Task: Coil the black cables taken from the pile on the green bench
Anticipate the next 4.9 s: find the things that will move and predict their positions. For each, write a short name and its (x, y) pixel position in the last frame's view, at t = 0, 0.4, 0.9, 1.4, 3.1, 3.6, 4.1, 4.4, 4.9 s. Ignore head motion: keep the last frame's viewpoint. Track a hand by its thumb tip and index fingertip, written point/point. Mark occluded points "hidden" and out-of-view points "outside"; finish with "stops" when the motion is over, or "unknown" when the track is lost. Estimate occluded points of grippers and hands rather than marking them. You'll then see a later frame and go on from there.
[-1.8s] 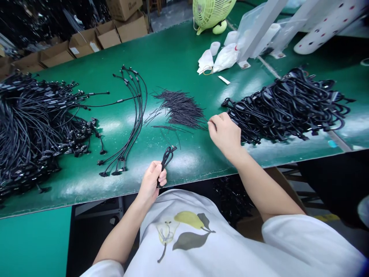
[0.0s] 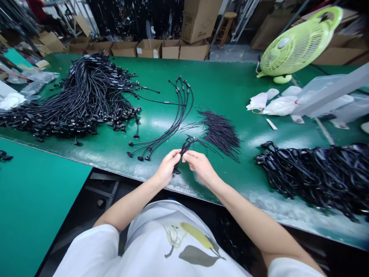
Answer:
black cable: (182, 154) (189, 162) (186, 170) (189, 166) (192, 164) hidden hidden hidden hidden
black cable: (166, 102) (166, 102) (166, 102) (166, 102) (166, 102) (166, 102) (166, 102) (166, 102) (159, 77)
thin black twist tie: (182, 156) (189, 165) (188, 169) (187, 173) hidden hidden hidden hidden hidden
left hand: (183, 154)/(186, 154) (184, 175)/(191, 183) (187, 177)/(188, 181) (190, 176)/(193, 169) (197, 168)/(197, 177) (168, 154)/(171, 149) (155, 144)/(156, 144) (162, 152)/(161, 147) (162, 149)/(162, 146)
right hand: (183, 155)/(185, 162) (192, 164)/(191, 172) (186, 169)/(186, 176) (189, 171)/(193, 180) (195, 171)/(198, 154) unknown

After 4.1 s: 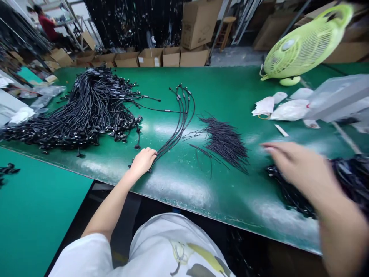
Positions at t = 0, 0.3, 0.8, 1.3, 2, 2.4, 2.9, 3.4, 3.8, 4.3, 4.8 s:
black cable: (167, 111) (167, 111) (158, 87) (160, 68) outside (178, 74) (198, 165) (185, 194) (197, 183) (178, 172) (190, 179)
left hand: (155, 156)/(156, 155) (162, 163)/(162, 158) (163, 161)/(162, 157) (160, 162)/(161, 156) (154, 149)/(147, 137) (142, 139)/(150, 144) (185, 177)/(192, 186) (189, 179)/(196, 184) (192, 206)/(193, 212) (161, 180)/(163, 180) (175, 200)/(169, 205)

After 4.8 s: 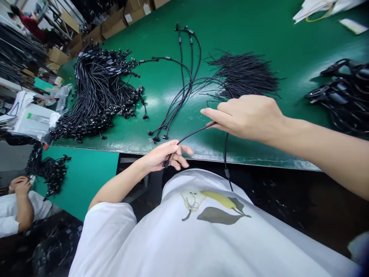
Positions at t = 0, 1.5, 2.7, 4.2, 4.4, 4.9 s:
black cable: (199, 130) (184, 120) (192, 130) (198, 141) (203, 143) (208, 144)
left hand: (181, 146)/(179, 154) (158, 123)/(163, 121) (182, 131)/(189, 138) (200, 147)/(197, 158) (203, 146)/(204, 157) (213, 142)/(209, 152)
right hand: (207, 124)/(204, 119) (231, 118)/(221, 115) (195, 128)/(197, 127) (197, 116)/(199, 123) (200, 110)/(199, 119) (204, 113)/(201, 122)

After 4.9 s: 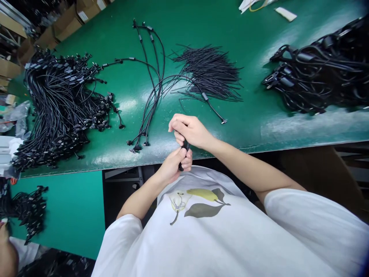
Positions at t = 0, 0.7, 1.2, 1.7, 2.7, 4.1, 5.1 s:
black cable: (184, 150) (190, 153) (191, 155) (178, 129) (166, 130) (141, 134) (155, 137)
thin black twist tie: hidden hidden hidden (220, 91) (174, 133) (169, 126) (173, 134)
left hand: (188, 147)/(187, 156) (190, 155)/(187, 160) (192, 157)/(188, 165) (178, 141)/(181, 149) (179, 135)/(184, 127) (162, 121)/(175, 118) (176, 135)/(181, 126)
right hand: (172, 121)/(172, 129) (191, 157)/(193, 153) (193, 156)/(198, 157) (220, 103)/(215, 98) (184, 136)/(184, 138) (171, 125)/(175, 132) (173, 133)/(179, 139)

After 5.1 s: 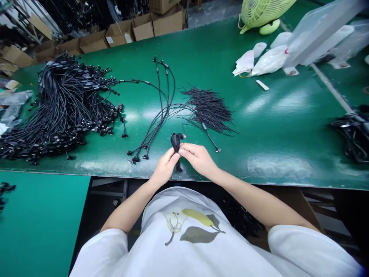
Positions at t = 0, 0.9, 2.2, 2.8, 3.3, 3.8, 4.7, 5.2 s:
black cable: (177, 150) (214, 143) (334, 128) stops
black cable: (178, 105) (178, 105) (174, 94) (196, 85) (180, 114) (174, 159) (165, 134) (163, 134)
left hand: (180, 153)/(184, 146) (198, 164)/(202, 162) (146, 131)/(148, 132) (121, 126)/(123, 127) (102, 125)/(101, 132) (156, 145)/(164, 144) (142, 144)/(145, 153) (147, 147)/(154, 148)
right hand: (177, 151)/(181, 157) (206, 145)/(203, 145) (179, 94)/(180, 95) (243, 108)/(238, 95) (246, 114)/(250, 113) (187, 161)/(186, 159) (234, 121)/(231, 120) (196, 178)/(203, 178)

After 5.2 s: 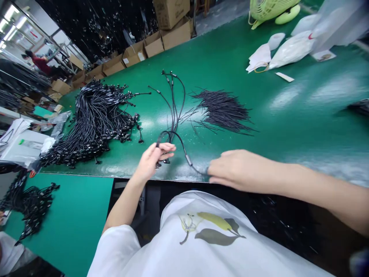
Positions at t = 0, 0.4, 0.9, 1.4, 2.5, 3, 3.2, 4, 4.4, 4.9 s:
black cable: (176, 138) (188, 148) (188, 150) (192, 152) (208, 166) (203, 157) (200, 168) (197, 168) (188, 159) (187, 151)
left hand: (160, 149)/(166, 150) (180, 150)/(185, 156) (181, 145)/(190, 155) (184, 144)/(193, 155) (207, 164)/(216, 170) (199, 159)/(197, 170) (201, 165)/(198, 176) (201, 172)/(199, 176) (189, 163)/(189, 171) (188, 153)/(192, 155)
right hand: (209, 177)/(217, 178) (196, 140)/(195, 141) (197, 140)/(190, 133) (194, 134)/(196, 142) (204, 120)/(203, 134) (207, 135)/(206, 139) (203, 167)/(202, 169) (203, 168)/(206, 171) (205, 146)/(202, 144) (208, 142)/(211, 143)

